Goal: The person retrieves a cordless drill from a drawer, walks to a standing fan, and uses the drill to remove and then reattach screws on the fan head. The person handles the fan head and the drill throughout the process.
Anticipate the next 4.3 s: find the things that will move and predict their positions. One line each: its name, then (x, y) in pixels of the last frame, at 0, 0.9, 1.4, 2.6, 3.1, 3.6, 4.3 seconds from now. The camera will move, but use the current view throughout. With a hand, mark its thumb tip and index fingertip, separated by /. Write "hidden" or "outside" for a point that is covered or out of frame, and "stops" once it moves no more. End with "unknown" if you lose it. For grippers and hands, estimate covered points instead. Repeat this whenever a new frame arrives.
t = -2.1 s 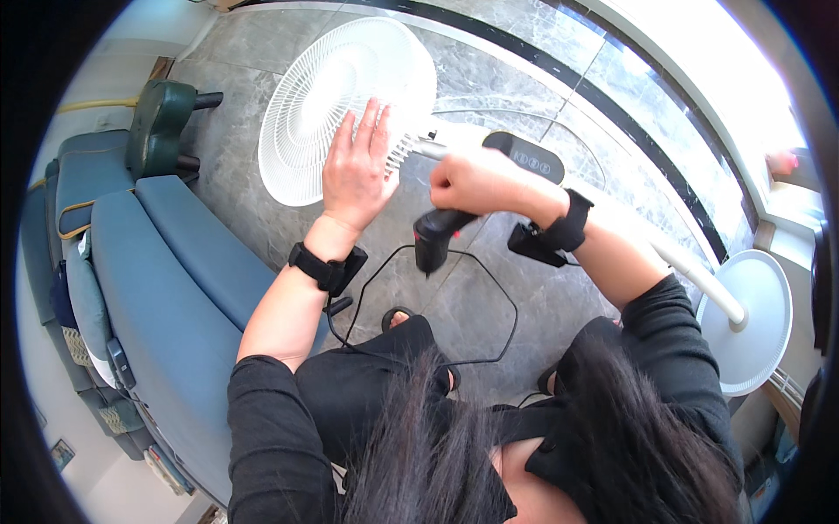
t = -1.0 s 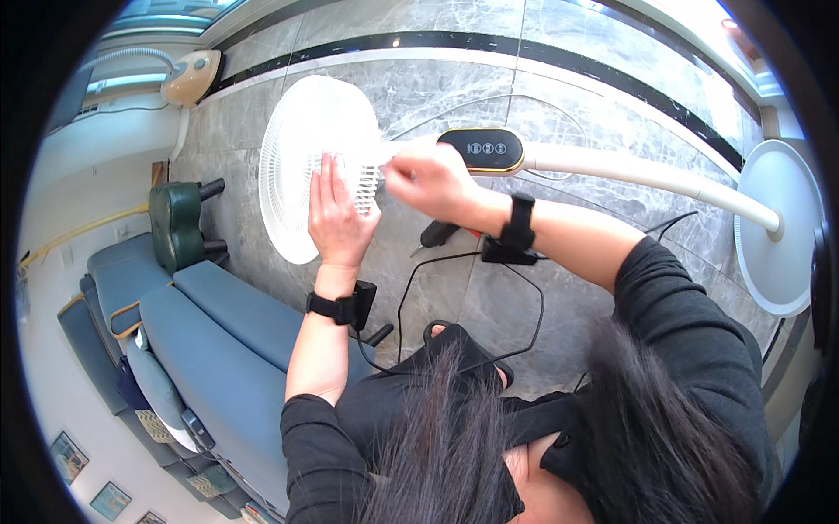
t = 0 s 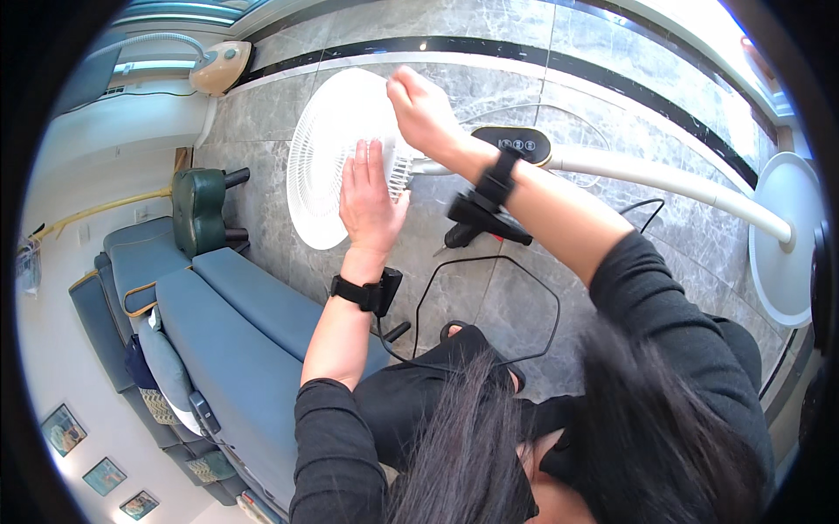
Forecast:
small metal screw: hidden (398, 183) (396, 183) (396, 156) stops
left hand: (402, 192)/(374, 141) (395, 192)/(400, 178) (394, 190)/(395, 179) (400, 192)/(368, 147) stops
right hand: (389, 86)/(387, 89) (403, 189)/(405, 195) (400, 185)/(400, 191) (397, 159)/(397, 158) (395, 159)/(397, 154) (392, 150)/(392, 157) (393, 156)/(394, 160)

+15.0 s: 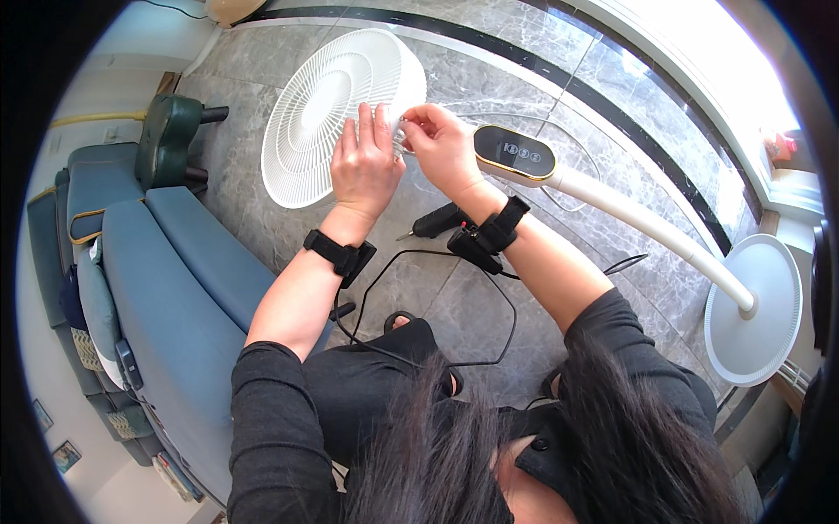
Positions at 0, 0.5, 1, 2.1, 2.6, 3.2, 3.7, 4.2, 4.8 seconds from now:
black and red cordless drill: (443, 219) (443, 219) (443, 219) (449, 218) (473, 221) (609, 186) (611, 182) (592, 171) (561, 162)
right hand: (403, 121)/(404, 118) (405, 121)/(404, 122) (372, 91)/(405, 99) (460, 235)/(467, 194) (483, 253)/(487, 238) (578, 213)/(573, 194) (569, 201)/(542, 187) (529, 192)/(527, 184) (501, 193)/(506, 177)

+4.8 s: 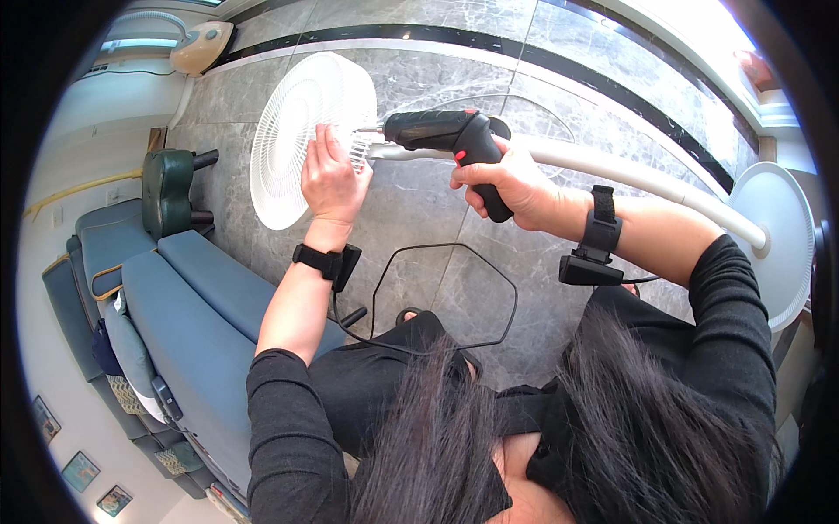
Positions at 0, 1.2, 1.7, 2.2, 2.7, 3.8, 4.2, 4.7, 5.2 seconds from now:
right hand: (455, 176)/(462, 160) (455, 177)/(462, 162) (453, 182)/(460, 166) (456, 180)/(460, 165) (456, 179)/(458, 162) (454, 179)/(456, 160) (458, 181)/(449, 146) (453, 178)/(450, 161) (471, 132)/(454, 165)

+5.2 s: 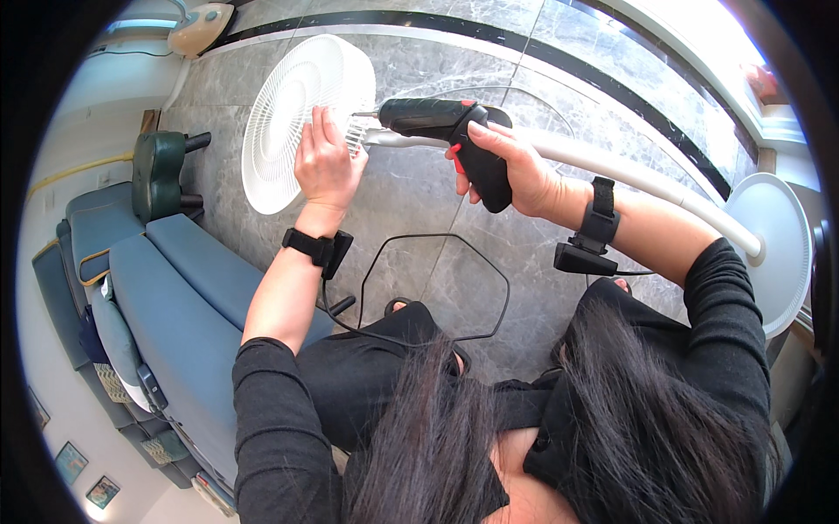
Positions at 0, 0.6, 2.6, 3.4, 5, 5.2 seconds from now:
black and red cordless drill: (454, 123) (454, 122) (454, 124) (450, 127) (499, 122) (489, 127)
right hand: (473, 120)/(454, 154) (466, 121)/(456, 145) (437, 162)/(451, 124) (443, 172)/(449, 131) (495, 166)/(505, 115) (489, 172)/(497, 145)

